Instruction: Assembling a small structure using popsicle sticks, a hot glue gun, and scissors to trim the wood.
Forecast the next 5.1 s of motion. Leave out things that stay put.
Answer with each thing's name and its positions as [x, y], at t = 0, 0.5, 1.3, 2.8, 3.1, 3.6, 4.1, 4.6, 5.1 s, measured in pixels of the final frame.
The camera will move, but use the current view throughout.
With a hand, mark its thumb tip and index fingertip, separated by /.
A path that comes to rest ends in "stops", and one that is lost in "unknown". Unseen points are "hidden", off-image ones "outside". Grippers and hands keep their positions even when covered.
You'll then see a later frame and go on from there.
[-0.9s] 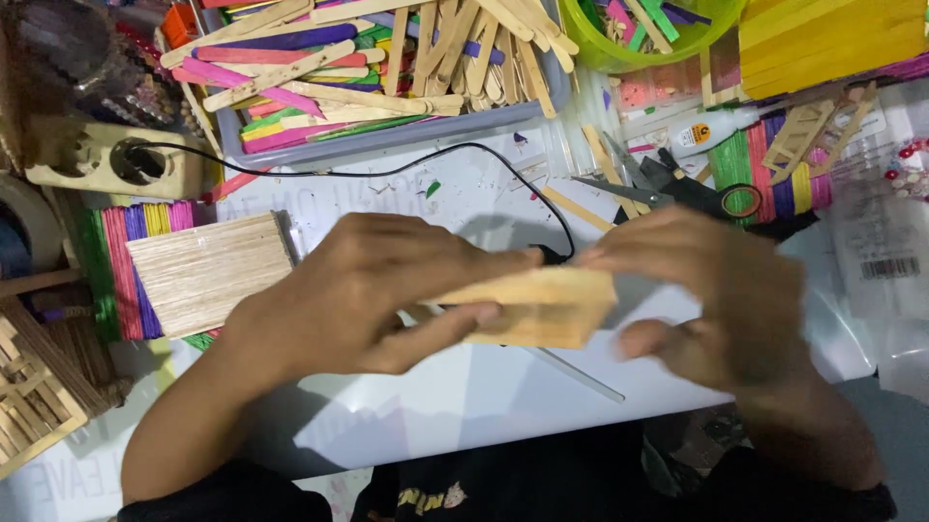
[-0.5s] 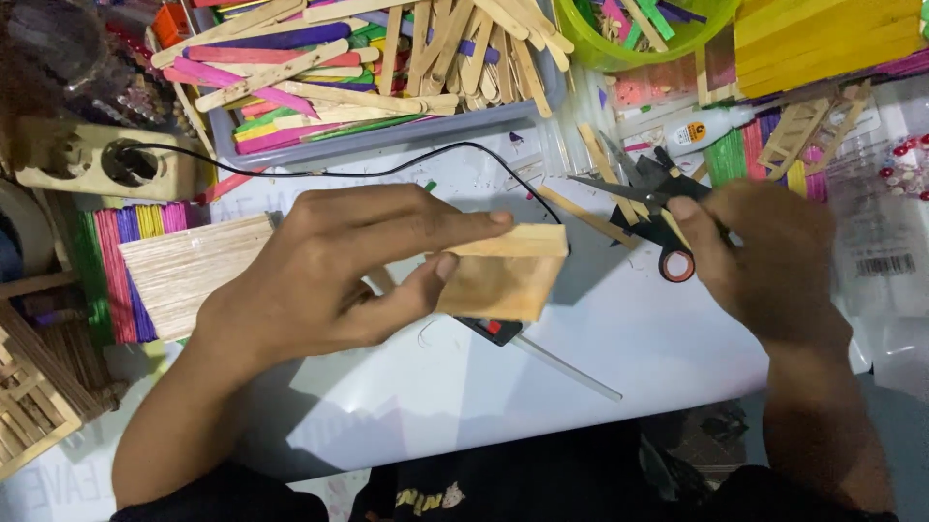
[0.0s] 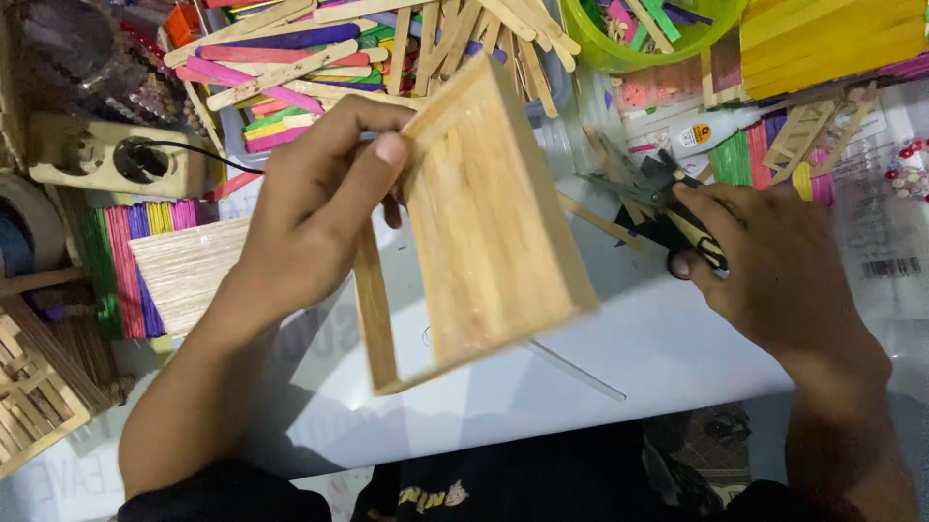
wooden popsicle-stick box frame: [472, 232] [439, 174] [513, 207] [516, 270] [519, 272] [527, 278] [530, 275] [535, 288] [537, 285]
black-handled scissors: [672, 215] [686, 248] [760, 241] [618, 288] [604, 292] [601, 299] [600, 300] [600, 309] [602, 310]
left hand: [403, 150]/[428, 149] [446, 200]/[471, 143] [455, 256]/[500, 199] [511, 306]/[534, 234] [514, 313]/[537, 235] [520, 319]/[537, 240] [520, 307]/[534, 237] [527, 322]/[539, 251] [525, 317]/[539, 252]
right hand: [682, 264]/[679, 189] [707, 290]/[700, 231] [667, 266]/[723, 178] [658, 318]/[626, 260] [655, 340]/[615, 270] [666, 325]/[613, 289] [673, 330]/[614, 288] [664, 333]/[613, 293] [663, 316]/[618, 288]

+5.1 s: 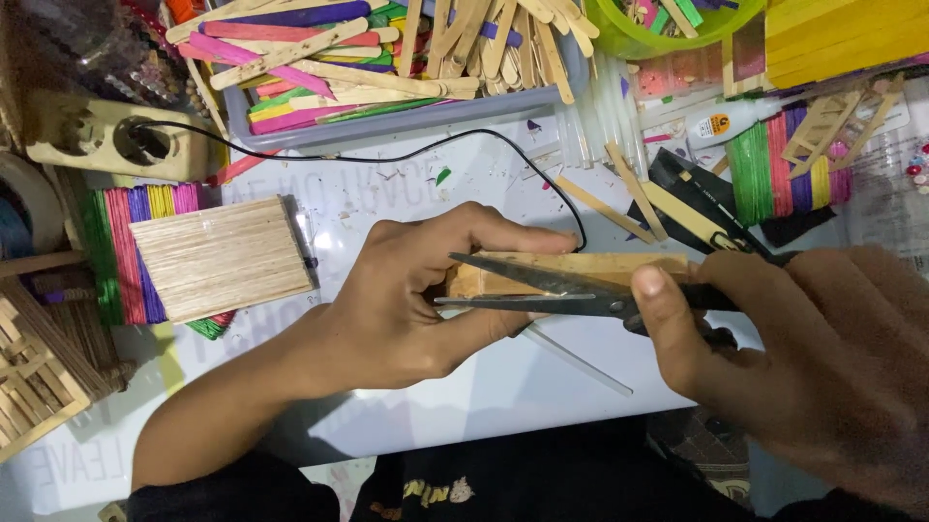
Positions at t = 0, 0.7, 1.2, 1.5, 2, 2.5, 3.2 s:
wooden popsicle-stick box frame: [555, 276] [554, 283] [556, 276] [556, 267] [497, 185] [457, 276] [531, 452]
black-handled scissors: [617, 303] [617, 302] [623, 301] [652, 292] [717, 221] [694, 220] [700, 221]
left hand: [541, 308]/[558, 241] [549, 323]/[562, 248] [544, 310]/[562, 244] [531, 297]/[549, 230] [461, 224]/[446, 175] [424, 259]/[413, 234] [519, 464]/[559, 407]
right hand: [679, 310]/[635, 280] [678, 316]/[633, 274] [689, 321]/[639, 287] [695, 338]/[675, 253] [716, 282]/[741, 186] [723, 285]/[703, 218] [730, 271]/[734, 228]

